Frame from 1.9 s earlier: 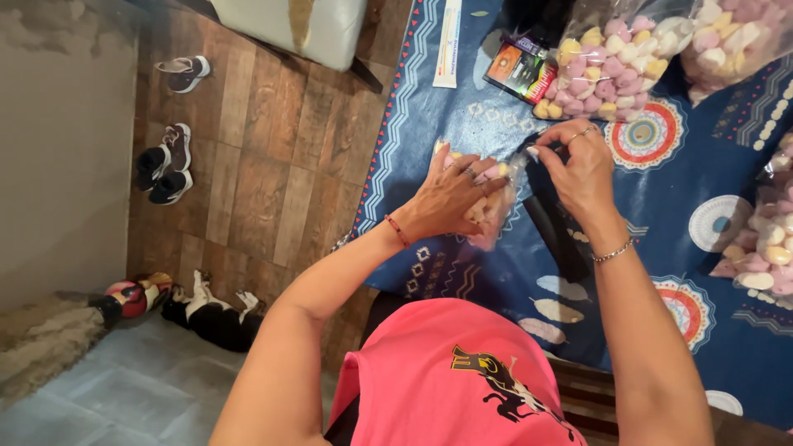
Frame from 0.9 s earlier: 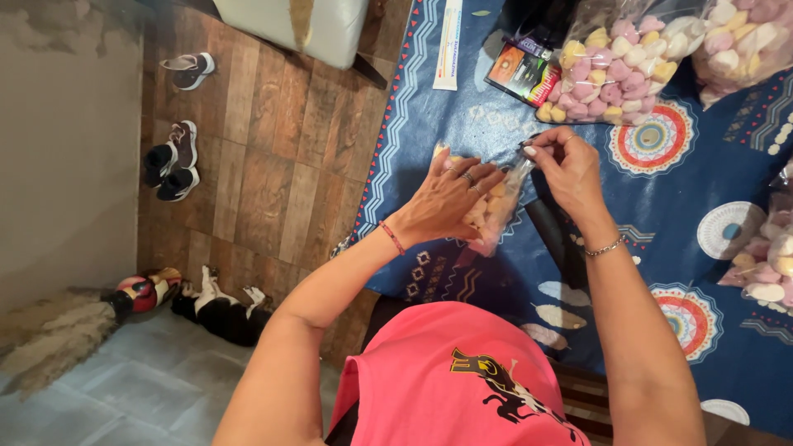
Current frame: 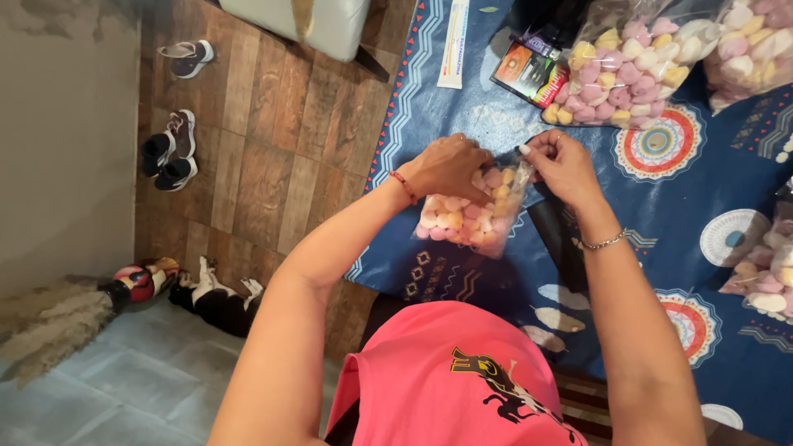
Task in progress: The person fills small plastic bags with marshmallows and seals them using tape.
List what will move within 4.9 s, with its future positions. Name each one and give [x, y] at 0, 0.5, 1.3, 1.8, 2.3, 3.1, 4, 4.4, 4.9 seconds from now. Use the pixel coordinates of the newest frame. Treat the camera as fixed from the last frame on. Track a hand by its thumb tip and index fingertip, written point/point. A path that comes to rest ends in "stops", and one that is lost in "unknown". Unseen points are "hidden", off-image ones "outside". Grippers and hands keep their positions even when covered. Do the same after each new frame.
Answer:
small clear bag of marshmallows: [472, 208] [476, 214] [512, 238] [494, 229] [496, 244] [505, 313] [570, 273] [633, 265] [644, 264]
left hand: [491, 208]/[485, 170] [489, 232]/[499, 186] [511, 265]/[540, 253] [474, 251]/[463, 175] [469, 261]/[464, 192] [494, 255]/[504, 272] [549, 235]/[552, 221] [585, 246]/[597, 230] [597, 278]/[605, 242]
right hand: [526, 149]/[531, 149] [527, 159]/[530, 162] [548, 240]/[561, 196] [652, 266]/[594, 236] [591, 284]/[583, 288] [545, 304]/[547, 277] [578, 309]/[621, 273] [593, 313]/[616, 294] [652, 304]/[697, 288]

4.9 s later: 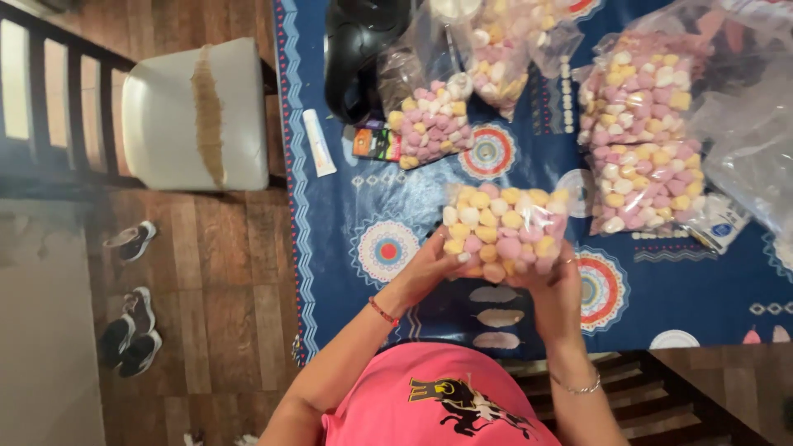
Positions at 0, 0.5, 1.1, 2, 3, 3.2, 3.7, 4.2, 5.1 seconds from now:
small clear bag of marshmallows: [504, 232] [666, 89] [661, 97] stops
small clear bag of marshmallows: [428, 120] [428, 120] [428, 120] [433, 130] [442, 262] [464, 282] [454, 300] [454, 297] [458, 287]
long black bar-shaped case: [471, 258] [471, 258] [471, 258] [471, 258] [534, 274] [516, 292] stops
left hand: [470, 254]/[468, 227] [440, 242]/[446, 232] [383, 183]/[385, 173] [406, 124]/[406, 127] [405, 251]/[406, 247] [432, 272]/[433, 268] [418, 292]/[418, 277] [414, 291]/[413, 284] [408, 269]/[411, 269]
right hand: [526, 258]/[548, 232] [712, 100]/[736, 88] [718, 172]/[730, 162] [548, 259]/[543, 254] [528, 278]/[542, 260] [500, 282]/[518, 255] [499, 306]/[495, 298] [508, 311]/[512, 303] [517, 287]/[514, 284]

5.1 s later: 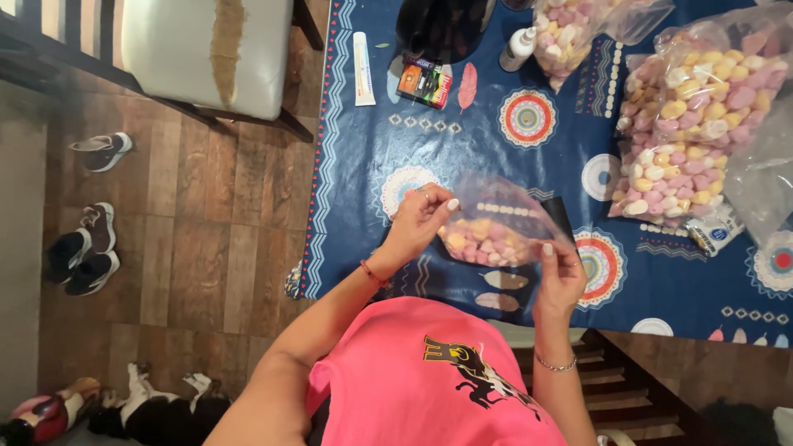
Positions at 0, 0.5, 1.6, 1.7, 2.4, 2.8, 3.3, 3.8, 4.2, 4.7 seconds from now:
small clear bag of marshmallows: [492, 235] [498, 232] [506, 220] [500, 220] stops
left hand: [456, 203]/[457, 206] [470, 249]/[479, 191] [481, 243]/[488, 191] [476, 231]/[477, 197] [470, 206]/[467, 197] [471, 209]/[469, 202] [464, 202]/[465, 197] [455, 203]/[475, 198] [463, 202]/[477, 195] [462, 204]/[486, 196]
right hand: [548, 244]/[545, 242] [566, 236]/[559, 237] [499, 247]/[525, 214] [490, 249]/[515, 215] [558, 233]/[562, 230] [554, 234]/[561, 234] [568, 237]/[585, 239] [553, 239]/[582, 221] [564, 240]/[588, 229] [574, 242]/[570, 231]

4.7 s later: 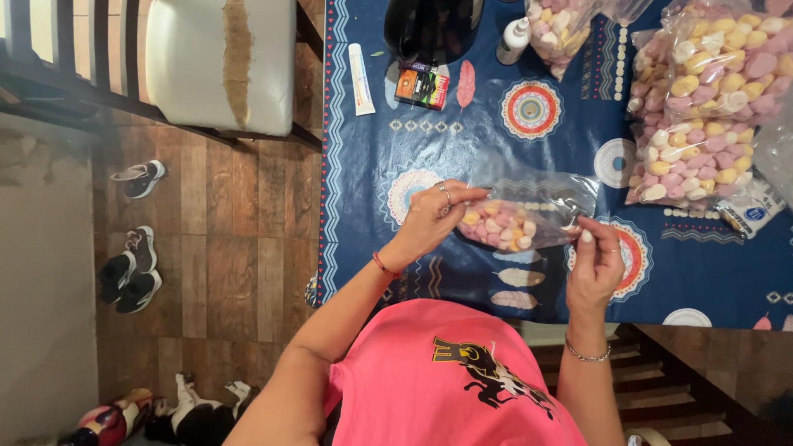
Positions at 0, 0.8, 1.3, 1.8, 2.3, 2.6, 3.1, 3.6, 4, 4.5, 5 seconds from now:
small clear bag of marshmallows: [501, 222] [506, 201] [494, 192] [497, 190] [500, 183] [504, 182] [505, 181] [505, 181] [503, 184] stops
left hand: [462, 203]/[485, 193] [490, 163]/[489, 161] [444, 226]/[450, 226] [450, 226]/[453, 225] [458, 209]/[473, 203] [473, 205]/[474, 197] [476, 200]/[482, 176] [467, 191]/[477, 182] [473, 196]/[481, 195] [470, 204]/[465, 167] [470, 204]/[464, 198]
right hand: [585, 233]/[579, 222] [580, 200]/[578, 204] [515, 249]/[517, 253] [519, 251]/[519, 252] [519, 237]/[532, 229] [528, 224]/[529, 226] [539, 212]/[544, 213] [547, 209]/[550, 211] [521, 221]/[553, 191] [535, 209]/[547, 208] [552, 219]/[583, 196]

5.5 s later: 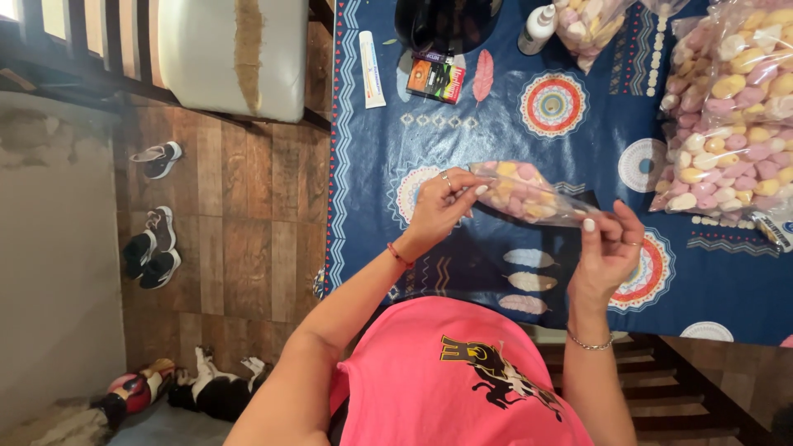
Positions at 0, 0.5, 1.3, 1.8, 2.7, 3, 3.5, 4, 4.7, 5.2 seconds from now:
small clear bag of marshmallows: [518, 192] [522, 193] [522, 196] [521, 199] [514, 202] [520, 204] [538, 166] [506, 201] [512, 189] [511, 188]
left hand: [480, 190]/[486, 182] [483, 179]/[475, 161] [480, 199]/[495, 179] [476, 201]/[480, 163] [482, 210]/[485, 204] [484, 206]/[488, 202] [503, 157]/[508, 150] [460, 237]/[463, 233] [473, 229]/[476, 209] [470, 211]/[472, 206]
right hand: [590, 222]/[620, 206] [603, 215]/[624, 203] [580, 231]/[595, 210] [581, 237]/[620, 213] [561, 245]/[563, 238] [570, 234]/[574, 240] [602, 187]/[602, 187] [513, 260]/[514, 259] [525, 242]/[526, 237] [519, 237]/[522, 238]

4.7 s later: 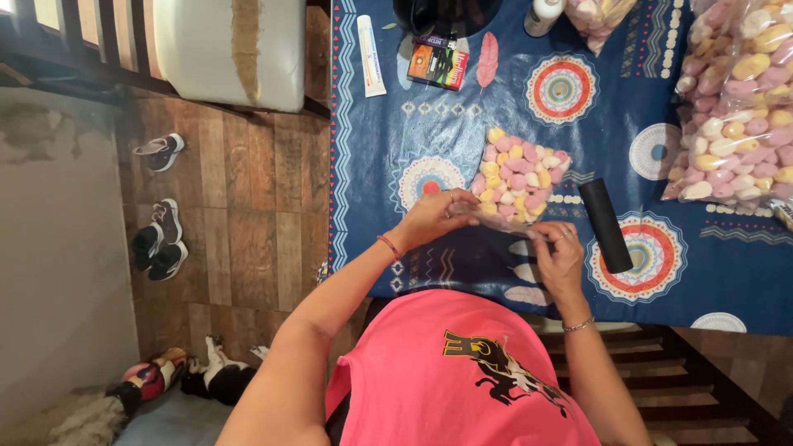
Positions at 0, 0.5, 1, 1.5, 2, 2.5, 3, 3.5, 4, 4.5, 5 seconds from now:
small clear bag of marshmallows: [519, 180] [517, 178] [519, 178] [522, 167] [524, 163] [522, 165] [532, 168] stops
long black bar-shaped case: [605, 225] [605, 225] [605, 225] [605, 225] [605, 225] [615, 205] [621, 191] [602, 213] [572, 196] [582, 206] [574, 200]
left hand: [479, 221]/[481, 200] [475, 203]/[478, 197] [480, 195]/[478, 193] [488, 187]/[478, 196] [520, 187]/[524, 170] [520, 199]/[556, 177] [516, 210]/[558, 172] [525, 209]/[561, 161] [526, 213]/[560, 154] [559, 212]/[576, 172] [682, 410]/[691, 408]
right hand: [532, 233]/[533, 229] [526, 229]/[529, 230] [559, 206]/[553, 212] [564, 185]/[564, 193] [563, 174]/[567, 185] [564, 164]/[570, 177] [587, 195]/[608, 182] [576, 229]/[598, 204] [559, 211]/[569, 185] [588, 251]/[592, 237] [570, 325]/[567, 317]

